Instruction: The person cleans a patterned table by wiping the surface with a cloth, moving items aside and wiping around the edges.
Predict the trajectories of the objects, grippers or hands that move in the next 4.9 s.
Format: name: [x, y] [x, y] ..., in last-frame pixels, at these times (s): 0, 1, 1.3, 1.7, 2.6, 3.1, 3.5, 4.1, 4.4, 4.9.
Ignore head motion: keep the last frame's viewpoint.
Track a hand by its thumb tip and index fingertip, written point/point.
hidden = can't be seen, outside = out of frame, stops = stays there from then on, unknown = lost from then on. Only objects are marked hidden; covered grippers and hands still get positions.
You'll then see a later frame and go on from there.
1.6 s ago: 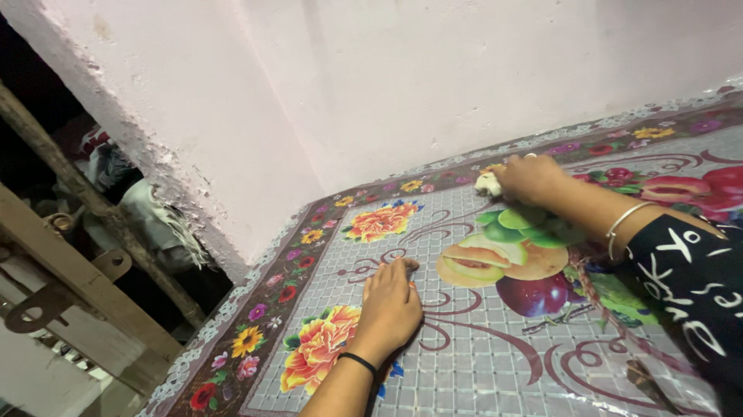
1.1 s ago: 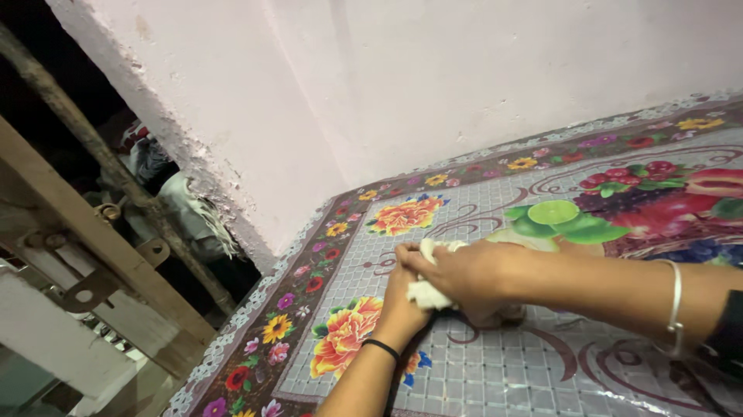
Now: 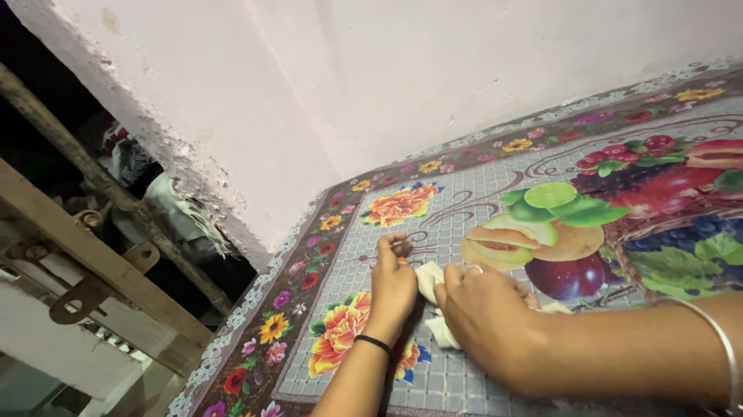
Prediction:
cream wiping cloth: [441, 303] [484, 178] [479, 188] [468, 320] [471, 257] [358, 253] [326, 244] [451, 272] [329, 268] [380, 262]
left hand: [399, 266]/[402, 237] [405, 245]/[416, 246] [412, 241]/[420, 244] [410, 232]/[419, 237] [393, 228]/[454, 233] [309, 235]/[322, 229] [349, 255]/[314, 217] [433, 291]/[451, 266] [299, 264]/[290, 270] [420, 272]/[410, 269]
right hand: [497, 313]/[469, 282] [509, 184]/[511, 175] [492, 212]/[506, 177] [503, 354]/[481, 290] [503, 226]/[478, 222] [457, 310]/[473, 265] [458, 312]/[466, 269] [468, 313]/[478, 270] [464, 311]/[473, 269] [464, 313]/[472, 267]

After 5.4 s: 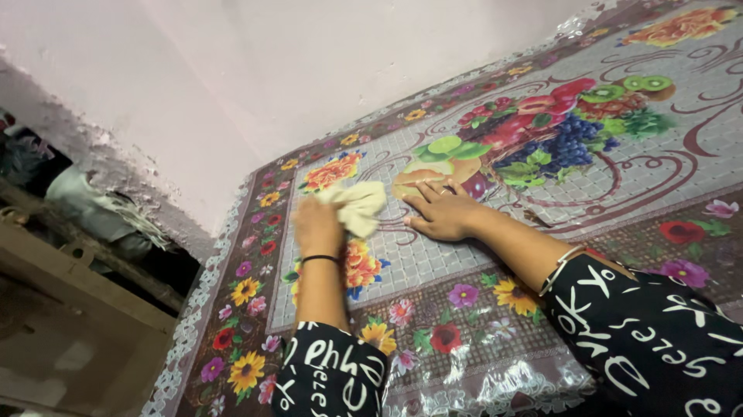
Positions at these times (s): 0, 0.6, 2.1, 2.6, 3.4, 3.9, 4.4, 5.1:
cream wiping cloth: [353, 205] [309, 223] [308, 212] [221, 229] [262, 239] [206, 253] [269, 233] [284, 208]
left hand: [333, 216]/[338, 208] [348, 208]/[341, 215] [305, 215]/[289, 225] [213, 204]/[237, 207] [269, 242]/[270, 247] [194, 267]/[218, 267] [207, 226]/[227, 217] [306, 190]/[295, 184]

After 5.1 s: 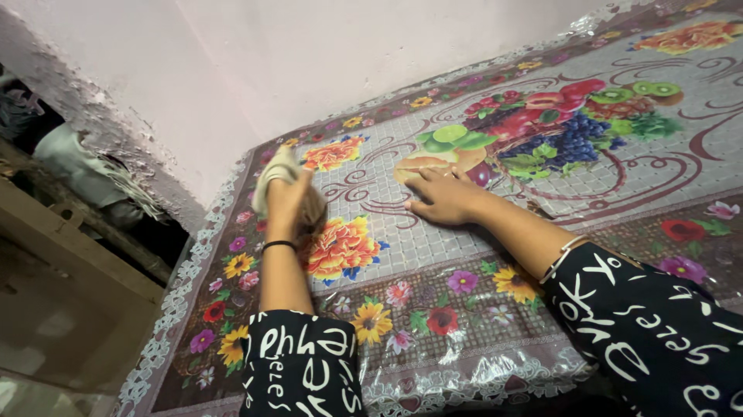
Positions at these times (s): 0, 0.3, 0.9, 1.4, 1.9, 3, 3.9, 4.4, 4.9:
cream wiping cloth: [286, 183] [374, 164] [415, 152] [341, 157] [233, 191] [217, 195] [337, 187] [285, 201] [392, 179]
left hand: [309, 165]/[298, 159] [396, 187]/[389, 153] [420, 184]/[416, 176] [405, 172]/[399, 152] [280, 194]/[267, 189] [251, 186]/[257, 195] [327, 209]/[322, 197] [299, 202]/[288, 193] [397, 198]/[397, 164]
right hand: [409, 207]/[407, 181] [416, 134]/[405, 173] [446, 130]/[439, 136] [412, 166]/[386, 146] [417, 200]/[405, 184] [416, 201]/[405, 187] [413, 201]/[402, 187] [414, 202]/[402, 187] [414, 201]/[411, 192]

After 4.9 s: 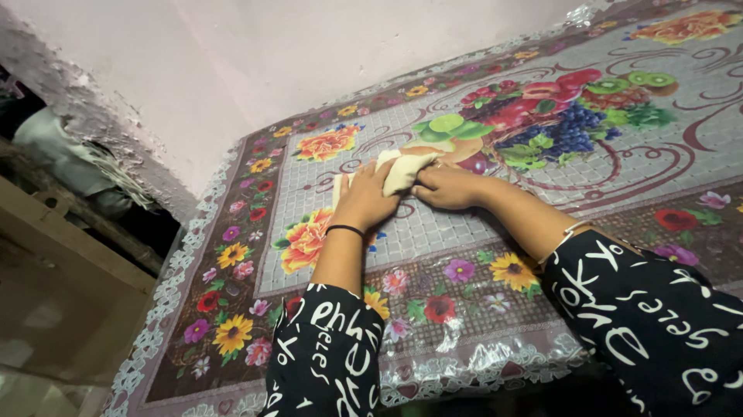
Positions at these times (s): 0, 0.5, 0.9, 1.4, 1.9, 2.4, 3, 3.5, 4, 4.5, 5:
cream wiping cloth: [392, 170] [217, 231] [320, 168] [364, 184] [278, 205] [364, 182] [328, 169] [342, 185] [245, 208] [374, 177] [237, 224]
left hand: [398, 190]/[398, 156] [233, 224]/[214, 225] [325, 173]/[317, 152] [351, 199]/[359, 179] [299, 187]/[295, 175] [341, 185]/[351, 171] [321, 175]/[316, 159] [315, 184]/[322, 175] [267, 194]/[255, 189] [369, 184]/[379, 167] [243, 205]/[227, 207]
right hand: [414, 193]/[411, 184] [417, 193]/[405, 178] stops

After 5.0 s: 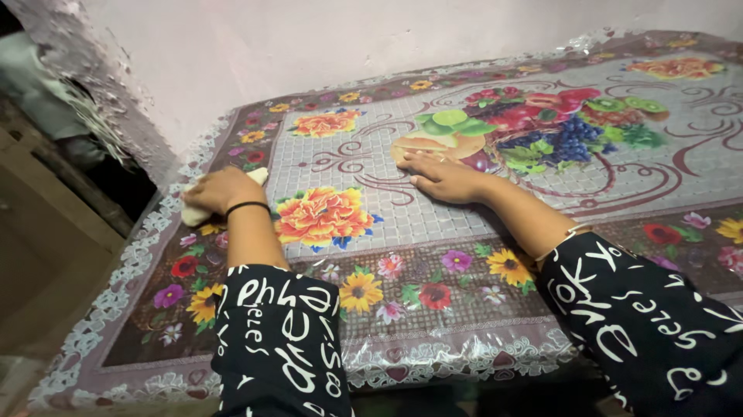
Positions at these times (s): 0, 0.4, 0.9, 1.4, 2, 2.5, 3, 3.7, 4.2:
cream wiping cloth: [221, 197] [307, 145] [244, 123] [407, 156] [264, 155] [350, 177] [350, 158] [299, 176] [326, 159]
left hand: [229, 177]/[211, 177] [321, 150]/[301, 150] [263, 130]/[229, 135] [411, 164]/[399, 140] [274, 160]/[255, 154] [334, 180]/[341, 165] [355, 164]/[346, 157] [286, 178]/[274, 170] [308, 146]/[302, 144]
right hand: [414, 183]/[402, 167] [415, 184]/[402, 168] [414, 184]/[402, 166] [415, 185]/[401, 170] [412, 183]/[400, 166] [414, 182]/[400, 163] [412, 182]/[400, 165] [414, 182]/[403, 166] [410, 174]/[390, 153]

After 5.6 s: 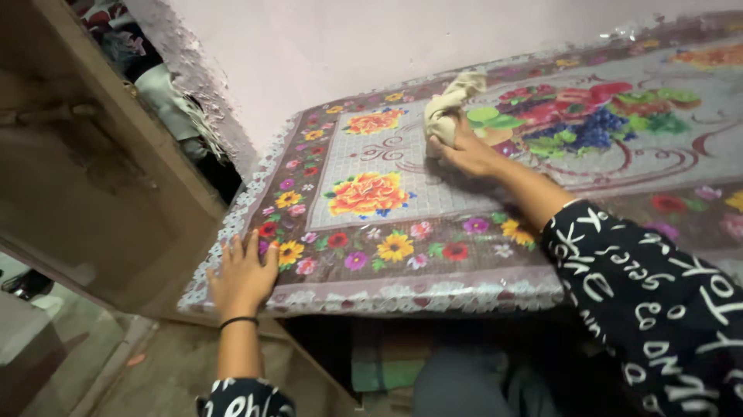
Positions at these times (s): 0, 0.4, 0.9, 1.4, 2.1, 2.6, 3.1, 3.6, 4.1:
cream wiping cloth: [450, 107] [343, 214] [459, 230] [420, 221] [484, 238] [373, 245] [377, 254] [430, 240] [348, 269]
left hand: [274, 248]/[250, 229] [267, 236]/[252, 221] [278, 229]/[264, 212] [270, 234]/[254, 217] [271, 236]/[255, 220] [268, 236]/[251, 219] [263, 234]/[247, 220] [262, 239]/[246, 222] [263, 244]/[246, 228]
right hand: [433, 142]/[430, 123] [333, 236]/[332, 225] [464, 258]/[470, 225] [414, 238]/[433, 215] [486, 263]/[496, 228] [363, 269]/[370, 246] [384, 275]/[389, 249] [424, 266]/[430, 242] [352, 294]/[354, 263]

